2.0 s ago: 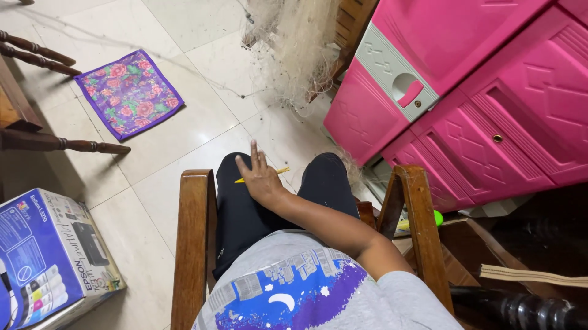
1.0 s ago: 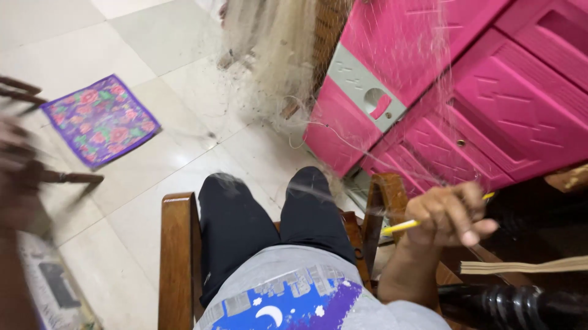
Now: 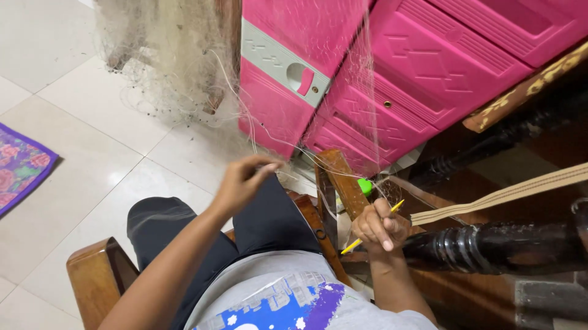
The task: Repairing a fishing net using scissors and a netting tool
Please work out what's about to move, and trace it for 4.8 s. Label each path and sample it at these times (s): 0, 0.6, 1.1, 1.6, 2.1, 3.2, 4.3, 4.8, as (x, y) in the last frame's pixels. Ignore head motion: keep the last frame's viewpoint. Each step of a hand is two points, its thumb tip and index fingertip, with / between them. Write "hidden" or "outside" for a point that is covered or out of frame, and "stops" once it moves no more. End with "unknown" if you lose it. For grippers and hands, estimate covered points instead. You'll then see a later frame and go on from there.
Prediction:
yellow netting needle: (372, 227) (337, 202) (295, 207) (330, 200) (342, 201) (378, 172) (332, 182) (304, 218)
translucent fishing net: (184, 60) (182, 72) (172, 76) (178, 78) (180, 82) (164, 101) (170, 114) (186, 107)
left hand: (279, 167)/(283, 165) (281, 196)/(278, 189) (290, 195)/(290, 188) (268, 187)/(265, 189) (286, 204)/(296, 212) outside outside outside
right hand: (386, 224)/(392, 223) (347, 178)/(341, 170) (287, 184)/(290, 190) (330, 175)/(328, 176) (345, 176)/(343, 177) (383, 149)/(383, 152) (333, 156)/(331, 162) (301, 195)/(300, 194)

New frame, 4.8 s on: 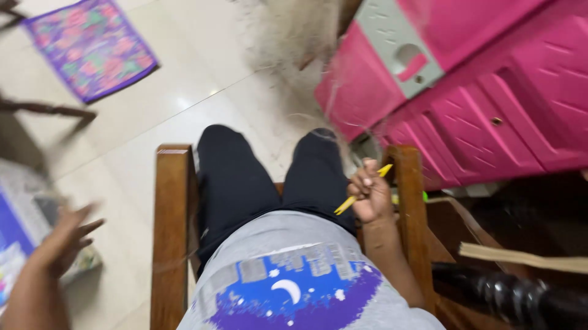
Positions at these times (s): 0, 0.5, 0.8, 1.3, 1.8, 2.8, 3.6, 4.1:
yellow netting needle: (363, 190) (362, 197) (354, 199) (344, 193) (346, 181) (382, 159) (476, 165) (528, 188)
translucent fishing net: (296, 41) (297, 23) (300, 25) (297, 26) (301, 29) (302, 35) (300, 38) (299, 39)
left hand: (76, 204)/(76, 201) (169, 181)/(147, 126) (344, 182)/(350, 140) (334, 172)/(332, 164) (328, 171)/(327, 165) (333, 182)/(333, 181) (323, 171)/(323, 172) (321, 170)/(321, 172)
right hand: (368, 167)/(369, 166) (370, 170)/(367, 173) (359, 172)/(356, 174) (348, 166)/(346, 167) (349, 154)/(343, 152) (422, 148)/(401, 148) (520, 158)/(499, 162) (587, 195)/(562, 190)

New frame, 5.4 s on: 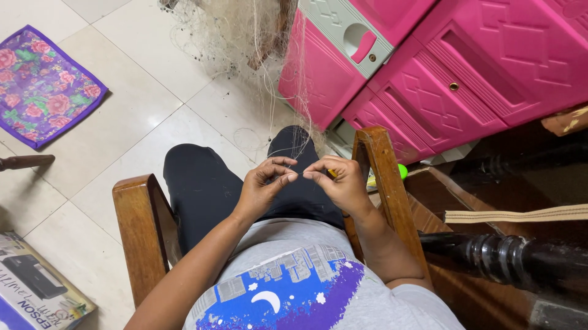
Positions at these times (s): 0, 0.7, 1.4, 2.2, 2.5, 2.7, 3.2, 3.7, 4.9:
yellow netting needle: (332, 173) (328, 179) (323, 194) (330, 189) (327, 189) (313, 173) (320, 176) (323, 178) (313, 208)
left hand: (297, 176)/(297, 173) (296, 176)/(295, 165) (290, 183)/(292, 172) (284, 193)/(290, 169) (281, 180)/(280, 163) (284, 180)/(284, 173) (284, 177)/(285, 175) (289, 187)/(289, 182) (285, 180)/(284, 175)
right hand: (304, 172)/(305, 172) (298, 166)/(300, 167) (297, 179)/(298, 178) (300, 173)/(302, 175) (296, 173)/(298, 174) (287, 163)/(287, 167) (297, 171)/(298, 173) (302, 165)/(304, 167) (291, 191)/(292, 189)

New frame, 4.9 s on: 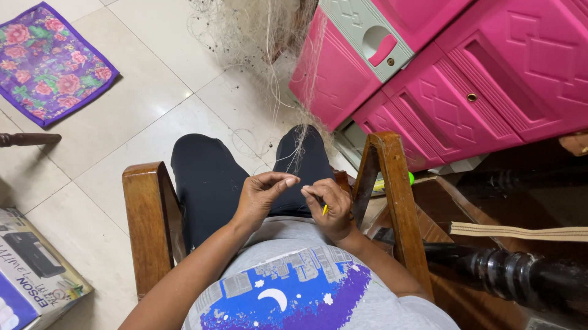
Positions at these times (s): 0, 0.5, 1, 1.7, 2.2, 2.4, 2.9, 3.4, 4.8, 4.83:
yellow netting needle: (325, 209) (330, 210) (333, 145) (286, 123) (292, 153) (294, 161) (323, 192) (314, 241) (343, 223) (343, 223)
translucent fishing net: (260, 41) (258, 42) (258, 40) (263, 39) (265, 38) (264, 39) (265, 44) (267, 45) (247, 51) (247, 52)
left hand: (298, 179)/(297, 174) (297, 177)/(296, 172) (289, 175)/(292, 172) (294, 179)/(294, 179) (297, 179)/(295, 185) (289, 175)/(291, 172) (284, 169)/(288, 164) (281, 166)/(286, 163) (232, 163)/(236, 162) (237, 166)/(240, 165)
right hand: (304, 190)/(305, 189) (308, 192)/(308, 190) (305, 153)/(298, 150) (287, 164)/(294, 168) (302, 186)/(301, 188) (303, 186)/(303, 194) (319, 197)/(317, 183) (295, 242)/(287, 245) (331, 227)/(327, 230) (333, 229)/(329, 232)

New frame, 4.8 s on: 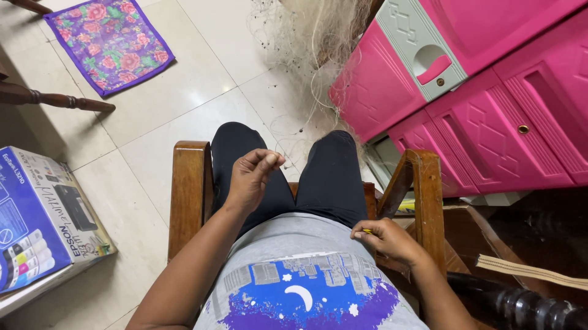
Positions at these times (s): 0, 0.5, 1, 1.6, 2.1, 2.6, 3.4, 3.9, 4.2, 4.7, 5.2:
yellow netting needle: (367, 231) (416, 249) (317, 161) (311, 168) (294, 185) (353, 220) (364, 229) (332, 186) (310, 170) (295, 152) (292, 152)
translucent fishing net: (308, 50) (310, 51) (308, 49) (305, 54) (307, 47) (311, 45) (317, 42) (320, 42) (315, 45) (310, 50) (312, 52)
left hand: (278, 157)/(280, 156) (285, 163)/(286, 160) (276, 164)/(279, 164) (282, 173)/(282, 172) (294, 177)/(294, 175) (296, 160)/(296, 160) (297, 157)/(304, 141) (325, 178)/(326, 152) (299, 146)/(305, 143) (279, 130)/(284, 127) (276, 129)/(281, 127)
right hand: (356, 235)/(352, 237) (408, 278)/(383, 281) (320, 152)/(300, 130) (294, 166)/(297, 162) (293, 196)/(295, 198) (325, 225)/(316, 212) (341, 229)/(328, 225) (329, 183)/(311, 171) (324, 177)/(302, 178) (326, 183)/(317, 187) (326, 180)/(317, 183)

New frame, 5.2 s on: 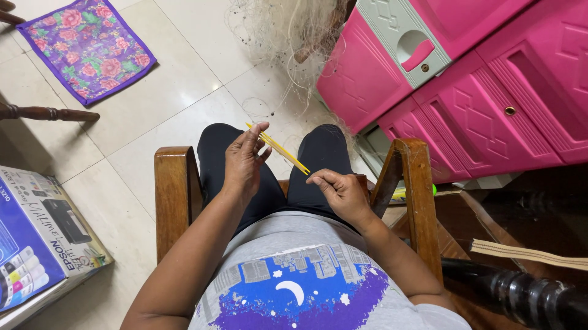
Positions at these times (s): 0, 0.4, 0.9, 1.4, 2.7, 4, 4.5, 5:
yellow netting needle: (278, 148) (272, 167) (277, 179) (282, 174) (308, 174) (312, 218) (304, 218) (304, 166)
left hand: (260, 126)/(265, 124) (254, 125)/(269, 136) (284, 147)/(300, 146) (289, 158)/(300, 159) (305, 177)/(304, 179) (291, 180)/(290, 169) (282, 173)/(279, 173) (270, 167)/(270, 170)
right hand: (314, 175)/(305, 179) (304, 176)/(297, 176) (289, 157)/(288, 160) (293, 153)/(294, 155) (296, 182)/(293, 155) (293, 225)/(281, 220) (298, 219)/(279, 207) (307, 163)/(302, 164)

